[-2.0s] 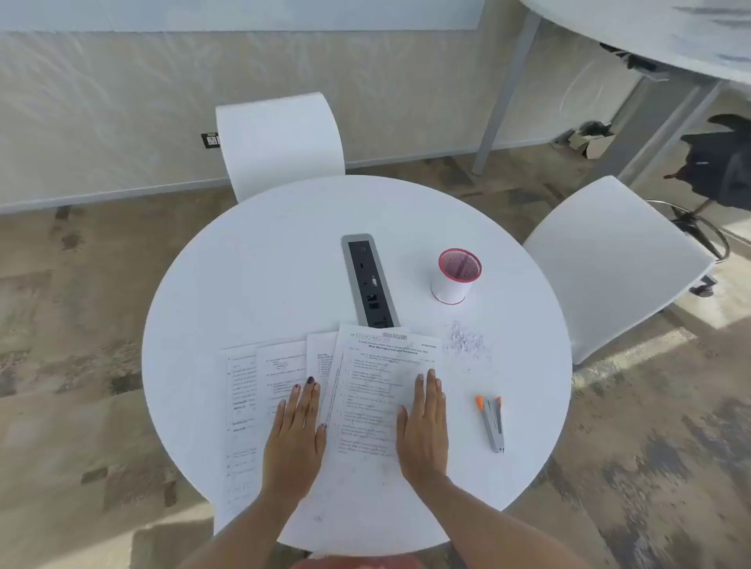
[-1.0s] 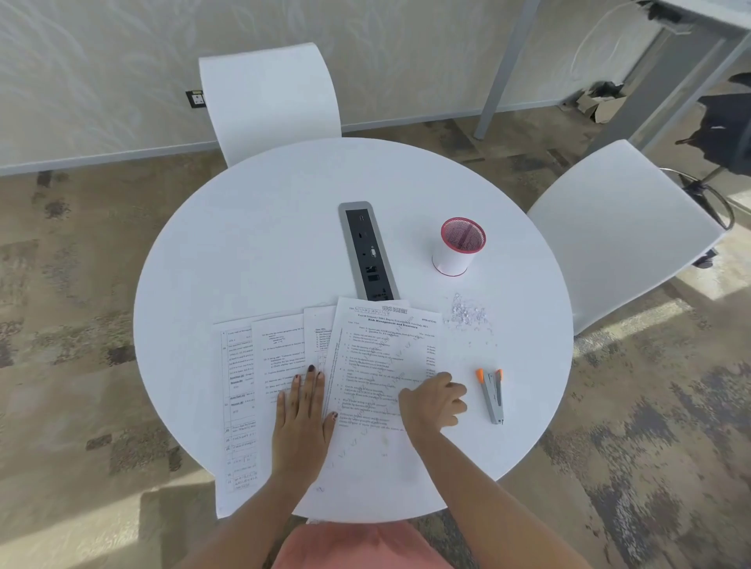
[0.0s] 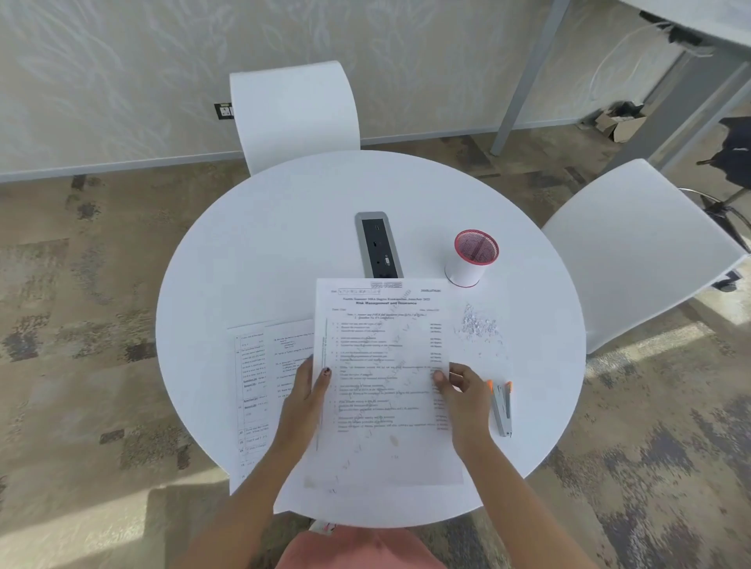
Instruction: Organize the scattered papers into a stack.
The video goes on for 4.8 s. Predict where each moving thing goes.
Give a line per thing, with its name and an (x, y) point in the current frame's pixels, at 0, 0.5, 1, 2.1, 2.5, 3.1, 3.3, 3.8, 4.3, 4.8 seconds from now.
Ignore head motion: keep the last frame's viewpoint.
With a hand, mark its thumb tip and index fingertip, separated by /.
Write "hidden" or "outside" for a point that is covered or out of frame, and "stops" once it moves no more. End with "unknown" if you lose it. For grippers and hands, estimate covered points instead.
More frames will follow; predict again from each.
printed exam sheet with bold title: (381, 375) (343, 385) (324, 385) (319, 354) (279, 365) (240, 389) (240, 384) (274, 347) (299, 343) (369, 310)
white printed sheet: (332, 338) (332, 338) (401, 366) (373, 302) (335, 319) (276, 309) (277, 302) (313, 257) hidden hidden
white printed sheet: (290, 354) (290, 354) (290, 354) (290, 354) (290, 354) (290, 354) (298, 372) (281, 315) (319, 291) (324, 410)
left hand: (331, 370)/(324, 352) (295, 393)/(298, 377) (273, 404)/(276, 389) (262, 370)/(268, 366) (237, 399)/(230, 381) (196, 426)/(195, 414) (198, 419)/(197, 408) (225, 376)/(234, 362) (251, 356)/(248, 336) (256, 420)/(211, 425)
right hand: (434, 372)/(437, 369) (439, 391)/(440, 377) (423, 396)/(430, 389) (387, 362)/(380, 360) (376, 368)/(367, 370) (351, 415)/(395, 394) (375, 390)/(383, 382) (392, 338)/(383, 341) (358, 338)/(365, 317) (407, 358)/(407, 342)

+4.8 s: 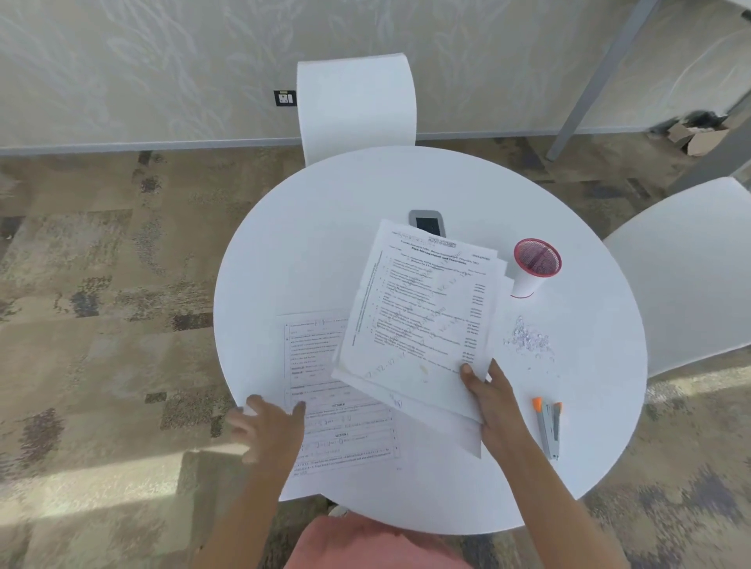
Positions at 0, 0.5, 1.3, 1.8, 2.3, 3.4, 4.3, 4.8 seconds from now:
printed exam sheet with bold title: (425, 312) (424, 313) (351, 349) (364, 313) (374, 340) (390, 327) (373, 289) (381, 355)
left hand: (303, 405)/(260, 404) (302, 425)/(261, 416) (295, 400)/(300, 392) (311, 340)/(300, 329) (317, 326)/(298, 320) (328, 357)/(323, 350) (328, 351)/(313, 337) (288, 353)/(281, 372)
right hand: (460, 365)/(460, 349) (458, 369)/(458, 353) (414, 369)/(406, 365) (432, 356)/(445, 335) (424, 349)/(449, 335) (437, 364)/(434, 358) (442, 351)/(447, 329) (463, 364)/(465, 372)

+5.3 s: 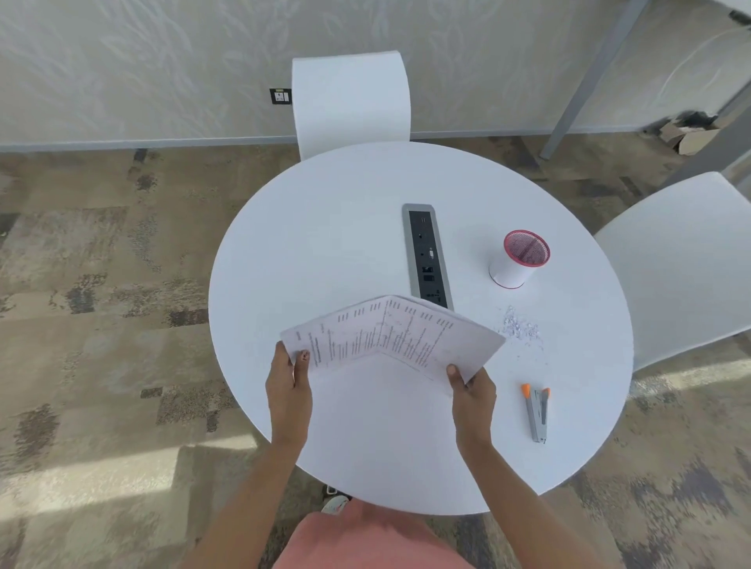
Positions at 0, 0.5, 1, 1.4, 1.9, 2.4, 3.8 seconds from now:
printed exam sheet with bold title: (385, 333) (380, 343) (374, 339) (389, 293) (406, 280) (389, 288) (385, 310)
left hand: (302, 353)/(304, 357) (290, 357)/(286, 378) (287, 343)/(289, 364) (315, 344)/(316, 357) (305, 322)/(298, 314) (326, 307)/(326, 303) (327, 335)/(325, 328)
right hand: (453, 368)/(451, 366) (456, 372)/(455, 363) (463, 362)/(463, 366) (462, 316)/(445, 300) (443, 319)/(441, 305) (437, 315)/(434, 322) (429, 358)/(431, 340)

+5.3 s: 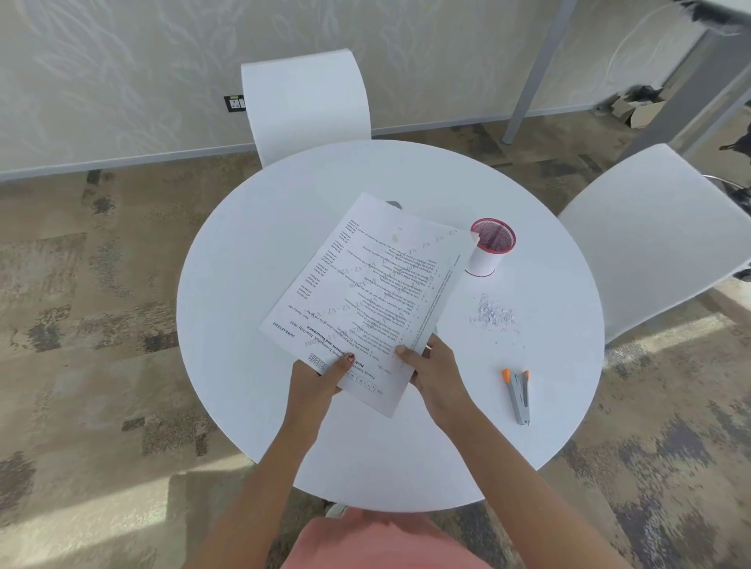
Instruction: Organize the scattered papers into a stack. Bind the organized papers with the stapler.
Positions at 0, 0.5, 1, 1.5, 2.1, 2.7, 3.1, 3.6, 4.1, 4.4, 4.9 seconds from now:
printed exam sheet with bold title: (373, 299) (366, 297) (374, 299) (375, 295) (369, 282) (375, 269) (368, 264) (367, 259) (367, 248) (358, 256) (356, 262)
gray and orange stapler: (518, 395) (518, 395) (518, 395) (521, 391) (452, 407) (429, 407) (424, 405) (420, 401) (417, 398) (466, 382) (519, 388)
left hand: (357, 360)/(345, 339) (350, 361)/(343, 334) (364, 361)/(355, 338) (368, 358)/(355, 334) (362, 348)/(351, 327) (363, 337)/(362, 327) (359, 334)/(350, 317) (356, 328)/(350, 315) (356, 323)/(350, 305) (348, 324)/(340, 304) (354, 329)/(339, 306)
right hand: (396, 350)/(398, 330) (424, 342)/(417, 341) (502, 389)/(537, 385) (509, 389)/(533, 393) (440, 382)/(424, 390) (405, 371)/(407, 404) (400, 373)/(414, 401) (399, 371)/(404, 398) (403, 360)/(405, 388) (453, 347)/(457, 352) (511, 386)/(524, 378)

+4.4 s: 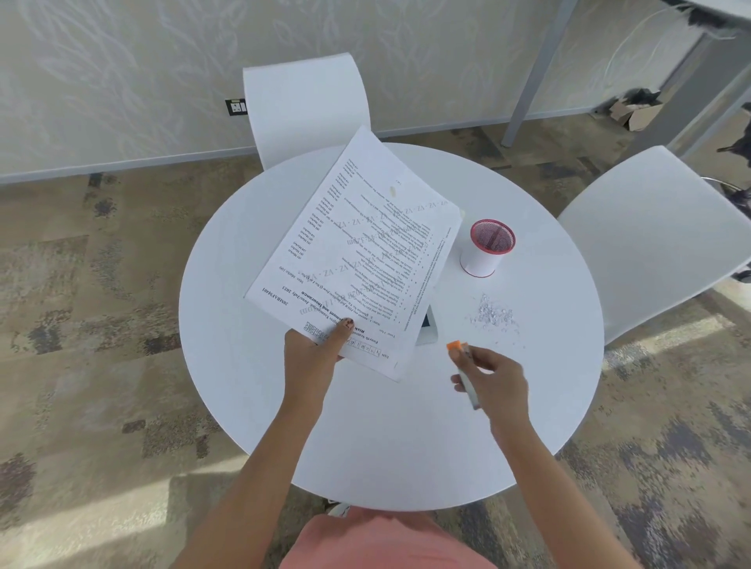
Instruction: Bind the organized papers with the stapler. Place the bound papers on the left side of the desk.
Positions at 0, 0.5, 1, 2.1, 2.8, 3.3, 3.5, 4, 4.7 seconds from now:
printed exam sheet with bold title: (359, 256) (357, 261) (357, 267) (413, 362) (402, 346) (401, 332) (401, 327) (427, 342) (403, 329)
gray and orange stapler: (466, 373) (517, 384) (521, 390) stops
left hand: (349, 323)/(341, 303) (355, 328)/(340, 305) (352, 329)/(342, 303) (382, 243)/(371, 216) (421, 226)/(425, 227) (418, 232)/(424, 239) (402, 214)/(410, 212) (426, 244)/(422, 196) (408, 226)/(413, 231)
right hand: (453, 346)/(457, 351) (511, 386)/(524, 377) (498, 378)/(519, 364) (421, 280)/(421, 280) (440, 265)/(424, 272) (430, 255)/(427, 263) (440, 252)/(427, 252) (436, 240)/(422, 228) (404, 208)/(410, 214)

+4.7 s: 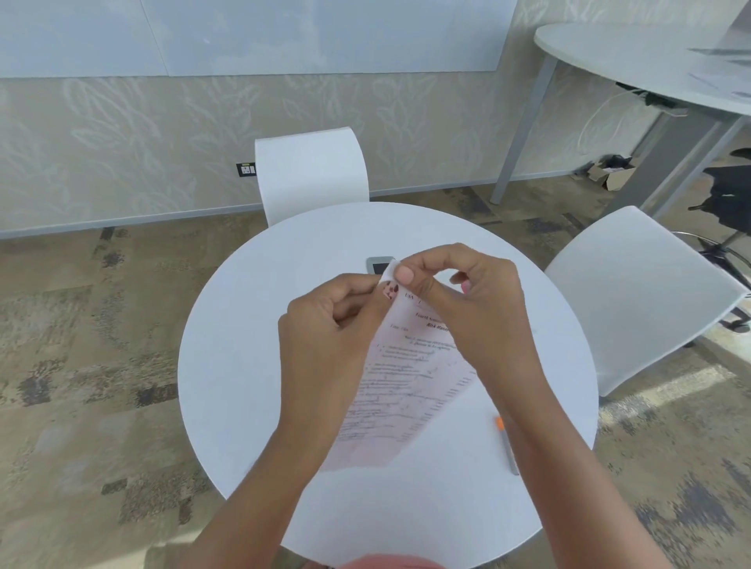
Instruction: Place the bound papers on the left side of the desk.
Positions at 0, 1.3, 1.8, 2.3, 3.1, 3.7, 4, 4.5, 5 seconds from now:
printed exam sheet with bold title: (393, 373) (386, 406) (385, 396) (379, 360) (371, 354) (358, 280) (367, 277) (356, 282) (334, 282)
left hand: (396, 282)/(401, 285) (400, 318)/(400, 319) (385, 308)/(387, 307) (385, 307)/(392, 278) (360, 253)/(353, 237) (336, 272)/(351, 253) (309, 248)/(328, 238) (304, 268)/(303, 267) (283, 291)/(291, 292)
right hand: (393, 267)/(398, 272) (402, 310)/(404, 314) (406, 304)/(417, 280) (406, 300)/(388, 299) (397, 307)/(387, 300) (369, 307)/(365, 271) (403, 296)/(426, 271) (403, 286)/(403, 286) (373, 279)/(374, 278)

